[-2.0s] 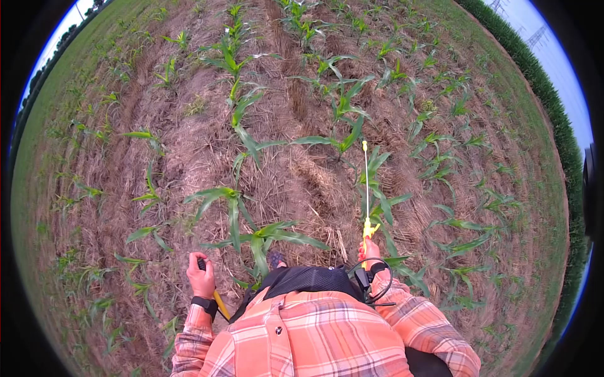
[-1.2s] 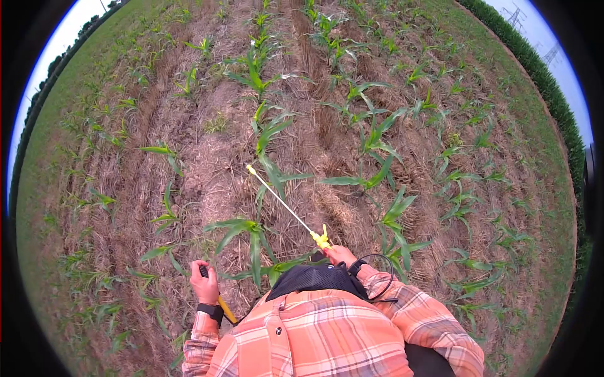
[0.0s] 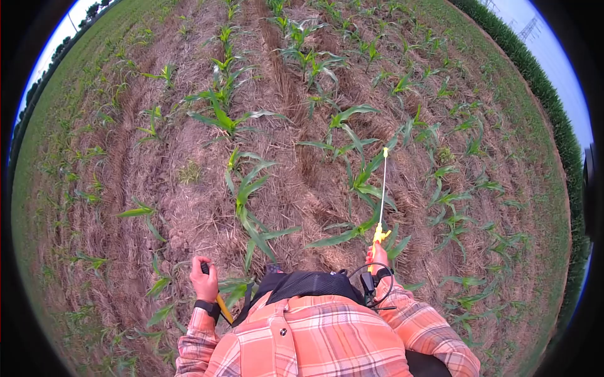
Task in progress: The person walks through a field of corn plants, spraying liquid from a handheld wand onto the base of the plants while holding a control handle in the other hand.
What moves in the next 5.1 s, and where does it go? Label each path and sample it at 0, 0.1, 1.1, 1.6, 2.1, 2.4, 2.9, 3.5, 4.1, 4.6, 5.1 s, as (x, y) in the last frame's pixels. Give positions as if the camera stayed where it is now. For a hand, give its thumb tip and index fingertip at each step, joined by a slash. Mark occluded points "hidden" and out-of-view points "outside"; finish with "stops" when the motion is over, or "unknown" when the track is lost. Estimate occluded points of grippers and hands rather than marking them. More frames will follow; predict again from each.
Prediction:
yellow spray wand with metal shaft: (381, 209) (368, 200) (281, 142) (354, 118) (343, 95) (294, 82) (233, 88) (302, 52) (297, 35) (244, 38) (270, 24)
yellow pump handle with black grip: (219, 299) (210, 294) (196, 211) (218, 160) (208, 128) (192, 123) (188, 105) (211, 64) (201, 47) (198, 47) (214, 29)
left hand: (212, 267)/(208, 264) (201, 262)/(198, 259) (190, 182)/(185, 175) (215, 135)/(212, 130) (209, 107)/(205, 103) (191, 107)/(188, 103) (189, 93)/(186, 90) (211, 57)/(209, 54) (202, 43)/(201, 40) (200, 42)/(198, 41) (215, 25)/(214, 23)
right hand: (378, 240)/(370, 248) (367, 232)/(360, 240) (306, 173)/(308, 183) (357, 142)/(352, 152) (344, 116)/(339, 123) (303, 102)/(302, 111) (264, 96)/(270, 104) (307, 66)/(306, 72) (297, 46)/(294, 52) (261, 43)/(262, 49) (279, 31)/(279, 37)

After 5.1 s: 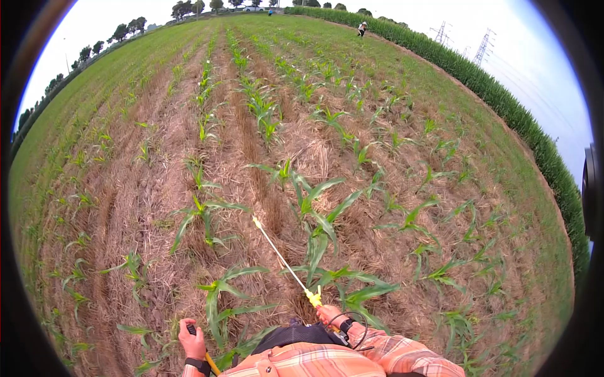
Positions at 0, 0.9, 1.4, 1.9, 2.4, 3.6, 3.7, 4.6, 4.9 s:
yellow spray wand with metal shaft: (291, 270) (317, 225) (227, 219) (262, 185) (307, 167) (219, 135) (228, 129) (292, 113) (275, 105)
yellow pump handle with black grip: (208, 357) (191, 293) (167, 264) (174, 217) (186, 185) (168, 143) (173, 138) (194, 111) (190, 107)
left hand: (199, 331)/(193, 325) (186, 266)/(182, 261) (165, 242)/(162, 238) (173, 199)/(171, 194) (187, 170)/(186, 166) (169, 135)/(168, 132) (174, 131)/(173, 128) (196, 106)/(195, 104) (191, 103)/(191, 101)
right hand: (317, 305)/(318, 314) (325, 255)/(323, 264) (258, 240)/(263, 249) (279, 206)/(280, 215) (309, 187)/(306, 196) (236, 145)/(239, 151) (242, 140)/(244, 147) (289, 124)/(285, 128) (274, 116)/(271, 120)

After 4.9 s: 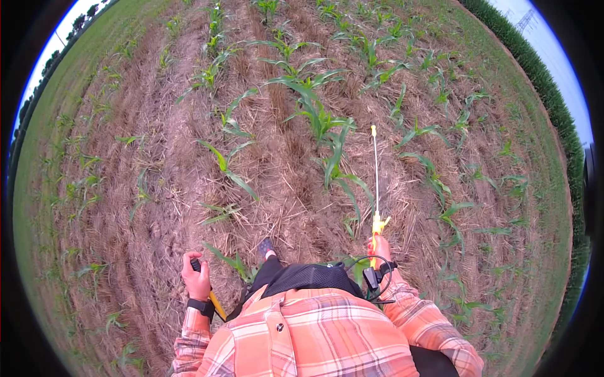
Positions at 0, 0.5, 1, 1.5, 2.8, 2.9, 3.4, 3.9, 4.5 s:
yellow spray wand with metal shaft: (377, 195) (273, 173) (244, 149) (318, 105) (228, 74) (240, 65) (301, 44) (272, 38) (215, 50)
yellow pump handle with black grip: (212, 296) (178, 258) (170, 224) (183, 171) (172, 97) (179, 86) (196, 56) (186, 52) (178, 52)
left hand: (204, 264)/(199, 258) (173, 229)/(169, 225) (167, 197)/(163, 192) (181, 149)/(178, 144) (172, 87)/(170, 85) (180, 76)/(178, 74) (198, 49)/(197, 47) (188, 46)/(187, 44) (180, 47)/(179, 46)
right hand: (376, 234)/(371, 239) (301, 206)/(303, 217) (278, 178)/(282, 188) (327, 131)/(325, 141) (250, 83)/(254, 91) (260, 78)/(262, 85) (303, 56)/(300, 62) (278, 48)/(277, 54) (237, 48)/(241, 53)

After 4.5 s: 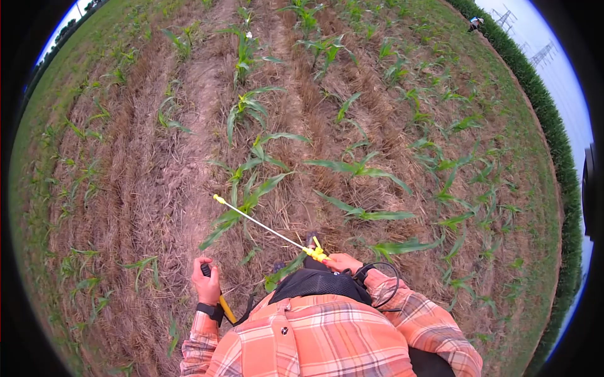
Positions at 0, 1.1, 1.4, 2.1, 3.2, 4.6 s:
yellow spray wand with metal shaft: (274, 232) (403, 144) (357, 132) (261, 114) (368, 73) (293, 27)
yellow pump handle with black grip: (222, 300) (238, 209) (227, 170) (197, 139) (244, 61) (238, 25)
left hand: (214, 268)/(210, 263) (230, 176)/(227, 169) (225, 143)/(221, 138) (199, 120)/(196, 116) (243, 51)/(242, 47) (236, 21)/(234, 19)
right hand: (324, 260)/(329, 267) (417, 174)/(417, 183) (375, 161)/(375, 170) (297, 131)/(303, 140) (368, 88)/(362, 94) (306, 37)/(307, 42)

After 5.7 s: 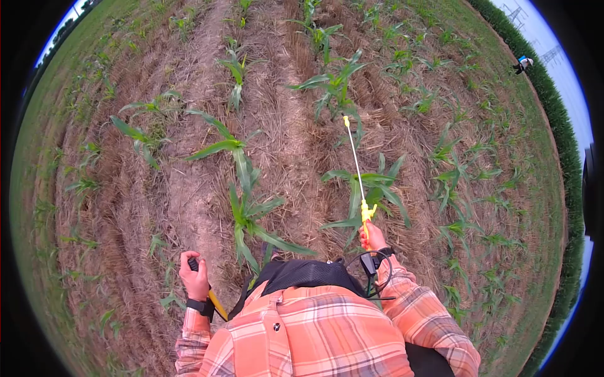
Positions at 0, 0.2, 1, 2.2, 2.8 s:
yellow spray wand with metal shaft: (361, 187) (309, 176) (322, 118) (344, 73) (262, 65)
yellow pump handle with black grip: (210, 294) (193, 281) (202, 202) (207, 98) (172, 68)
left hand: (201, 262)/(197, 257) (185, 247)/(181, 244) (197, 170)/(194, 165) (209, 81)/(207, 78) (170, 61)/(167, 60)
right hand: (368, 220)/(362, 229) (331, 210)/(330, 222) (343, 150)/(340, 162) (351, 94)/(346, 103) (291, 77)/(294, 85)

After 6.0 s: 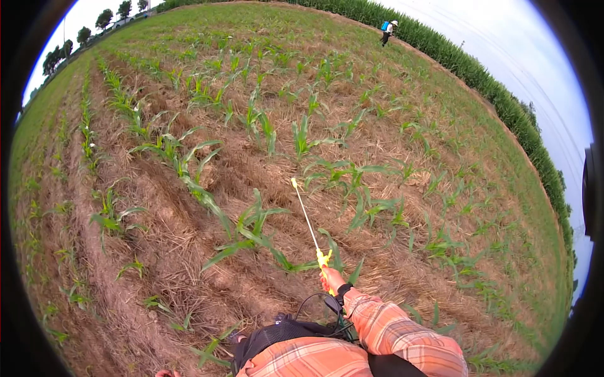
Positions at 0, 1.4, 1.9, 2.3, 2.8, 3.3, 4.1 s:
yellow spray wand with metal shaft: hidden (169, 243) (222, 180) (223, 171) (149, 186) (123, 206) (173, 130)
yellow pump handle with black grip: hidden (145, 342) (140, 306) (128, 296) (103, 279) (94, 266) (87, 200)

